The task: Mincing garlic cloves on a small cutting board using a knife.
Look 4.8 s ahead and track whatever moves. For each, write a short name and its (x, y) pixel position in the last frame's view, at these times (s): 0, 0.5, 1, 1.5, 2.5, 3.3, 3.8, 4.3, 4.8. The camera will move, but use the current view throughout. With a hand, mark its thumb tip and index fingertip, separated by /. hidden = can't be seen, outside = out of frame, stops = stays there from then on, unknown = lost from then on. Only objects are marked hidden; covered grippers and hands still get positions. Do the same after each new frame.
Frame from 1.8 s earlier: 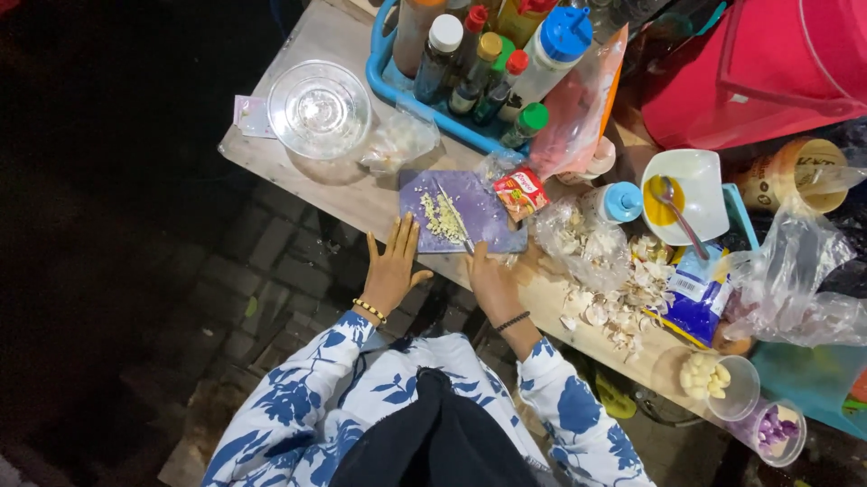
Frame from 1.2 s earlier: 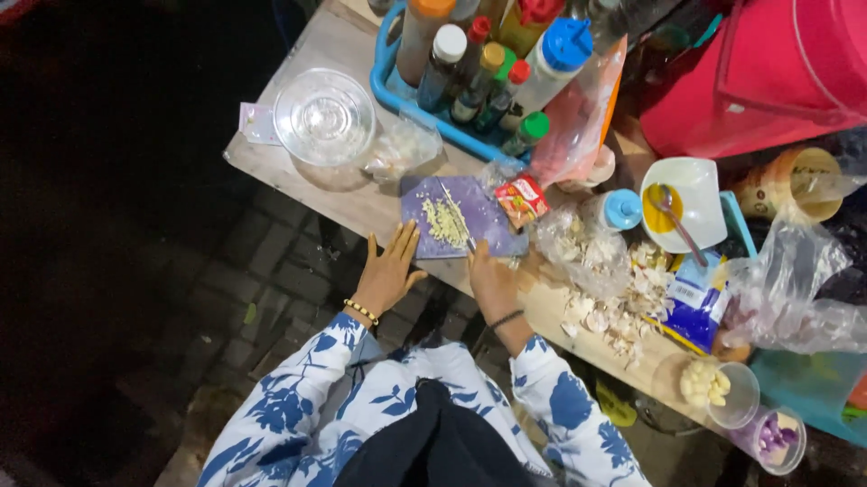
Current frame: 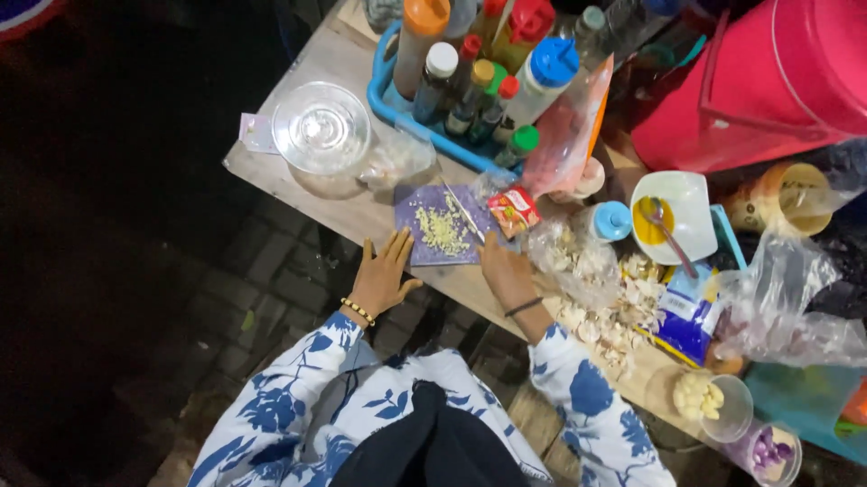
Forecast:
small kitchen knife: (469, 219) (456, 235) (452, 234) (449, 235) (455, 231) (447, 242) (452, 237) (449, 230) (451, 228)
left hand: (424, 280)/(413, 239) (424, 282)/(413, 238) (424, 279)/(411, 241) (421, 281)/(410, 241) (416, 278)/(409, 243) (410, 272)/(412, 254) stops
right hand: (479, 248)/(491, 249) (464, 264)/(479, 257) (457, 261)/(467, 262) (455, 260)/(466, 260) (456, 254)/(472, 251) (455, 271)/(469, 270) (471, 265)/(476, 263) (469, 262)/(479, 255) (466, 260)/(482, 253)

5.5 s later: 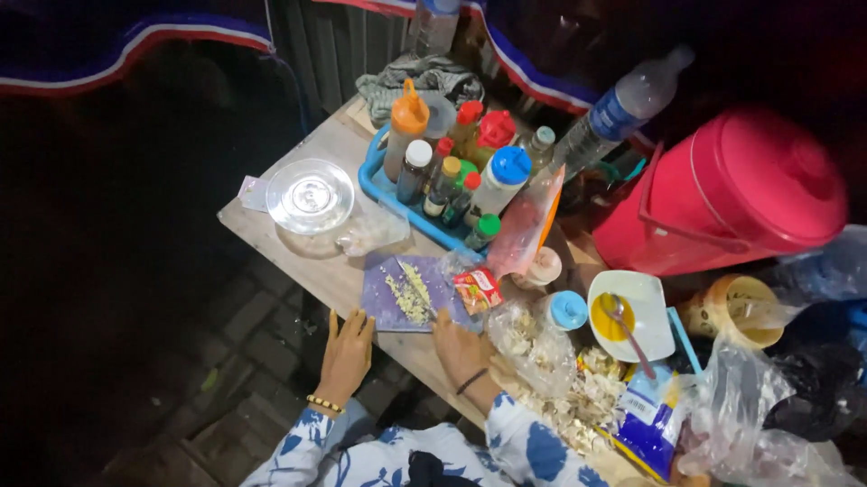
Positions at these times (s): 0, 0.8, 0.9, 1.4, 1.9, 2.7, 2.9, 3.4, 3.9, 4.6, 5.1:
small kitchen knife: (421, 298) (394, 311) (391, 310) (402, 318) (467, 345) (436, 329) (446, 323) (426, 322) (414, 322) (417, 312) (419, 306)
left hand: (371, 335)/(373, 318) (383, 378)/(387, 345) (374, 374)/(381, 351) (331, 347)/(343, 340) (393, 287)/(406, 271) (398, 309)/(410, 305) (381, 305)/(395, 299) (370, 309)/(382, 298) (370, 324)/(381, 309) (382, 344)/(380, 312) (385, 337)/(389, 309)
right hand: (431, 327)/(444, 332) (394, 346)/(410, 344) (392, 347)/(407, 349) (398, 351)/(412, 353) (462, 377)/(479, 366) (433, 361)/(446, 367) (444, 351)/(456, 354) (431, 347)/(444, 350) (418, 347)/(429, 347) (423, 343)/(436, 348) (427, 336)/(442, 341)

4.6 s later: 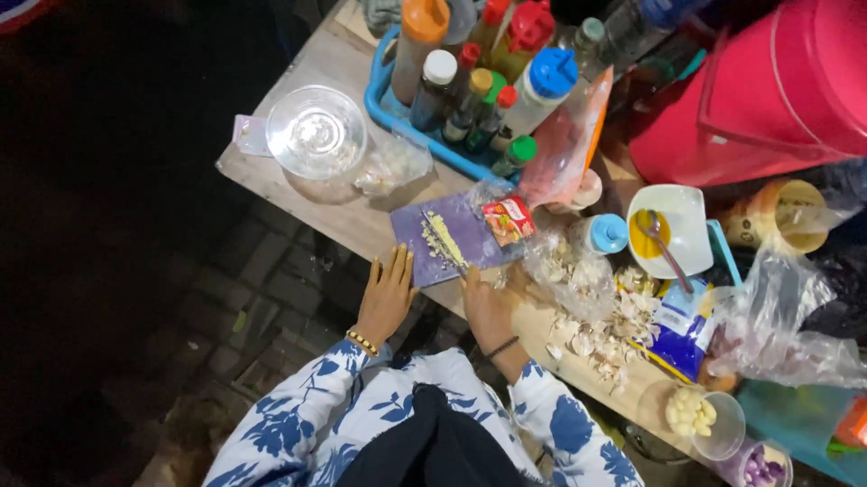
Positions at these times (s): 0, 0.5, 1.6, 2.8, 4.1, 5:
small kitchen knife: (450, 250) (451, 243) hidden (449, 248) (443, 273) (453, 255)
left hand: (419, 286)/(412, 254) (426, 283)/(427, 253) (415, 241)/(456, 213) (413, 281)/(419, 258) (418, 292)/(410, 276) (404, 295)/(400, 281)
right hand: (460, 281)/(474, 284) (462, 273)/(477, 275) (458, 277)/(468, 278) (465, 277)/(478, 275) (467, 297)/(480, 291) (473, 282)/(488, 276)

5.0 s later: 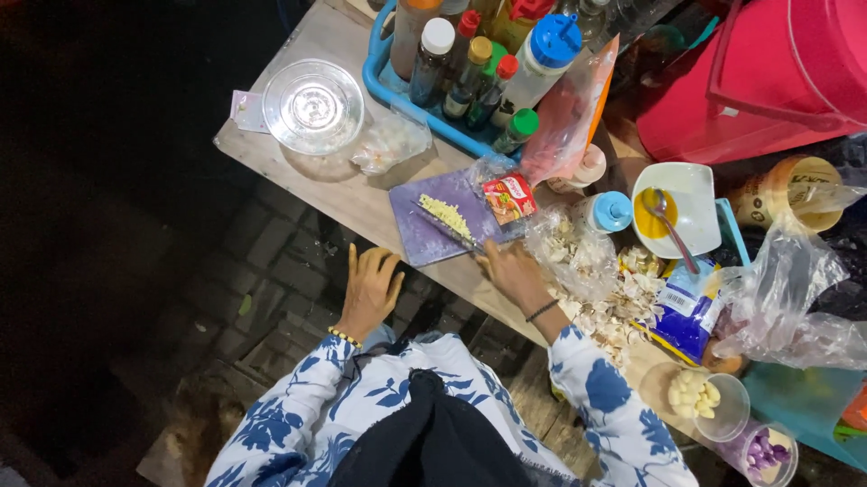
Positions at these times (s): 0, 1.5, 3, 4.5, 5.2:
small kitchen knife: (452, 234) (450, 244) (459, 248) (473, 242) (464, 252)
purple cutting board: (455, 215) (467, 223) stops
pile of minced garlic: (444, 215) (447, 225) (463, 230) stops
left hand: (402, 273)/(398, 259) (401, 237)/(411, 198) (449, 232)/(465, 208) (460, 242)/(466, 208) (452, 239)/(464, 213)
right hand: (473, 262)/(488, 256) (440, 271)/(445, 276) (456, 275)/(466, 282) (474, 265)/(489, 257) (464, 277)/(479, 266)

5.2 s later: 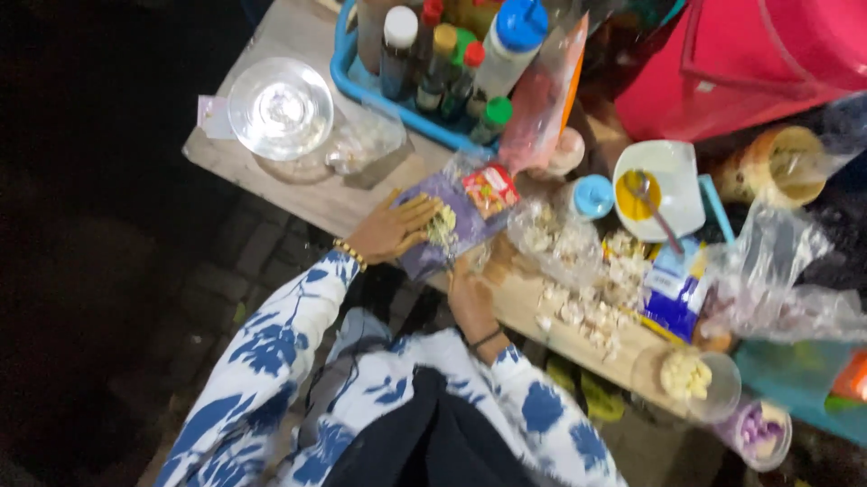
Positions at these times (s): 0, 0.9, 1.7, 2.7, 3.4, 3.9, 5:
small kitchen knife: (447, 248) (442, 251) (451, 240) (453, 236) (447, 245) (452, 241) (466, 236)
left hand: (430, 237)/(441, 210) (425, 237)/(432, 211) (433, 242)/(438, 208) (420, 222)/(434, 209) (424, 241)/(431, 214) (430, 237)/(435, 213) (441, 235)/(445, 208)
right hand: (448, 273)/(463, 261) (444, 276)/(457, 273) (457, 266)/(471, 246) (468, 262)/(477, 257) (455, 269)/(469, 251) (463, 266)/(475, 243) (476, 257)/(488, 243)

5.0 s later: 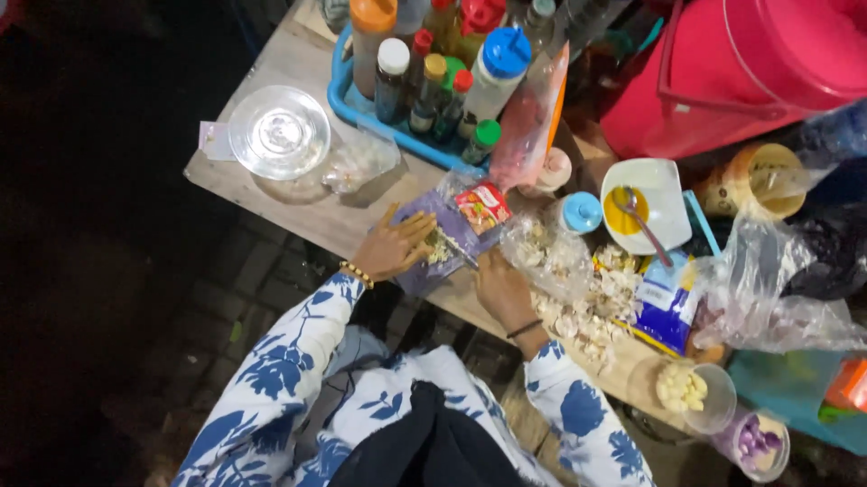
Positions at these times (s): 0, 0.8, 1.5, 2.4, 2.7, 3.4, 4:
small kitchen knife: (459, 250) (428, 262) (436, 269) (449, 270) (447, 267) hidden hidden
left hand: (434, 250)/(438, 224) (407, 239)/(416, 211) (420, 256)/(432, 223) (379, 198)/(397, 166) (350, 197)/(408, 168) (364, 208)/(439, 182) (440, 265)/(453, 193)
right hand: (469, 271)/(481, 257) (434, 296)/(444, 297) (440, 288)/(452, 285) (445, 288)/(453, 275) (445, 279)/(459, 263) (446, 278)/(460, 277) (448, 283)/(458, 276)

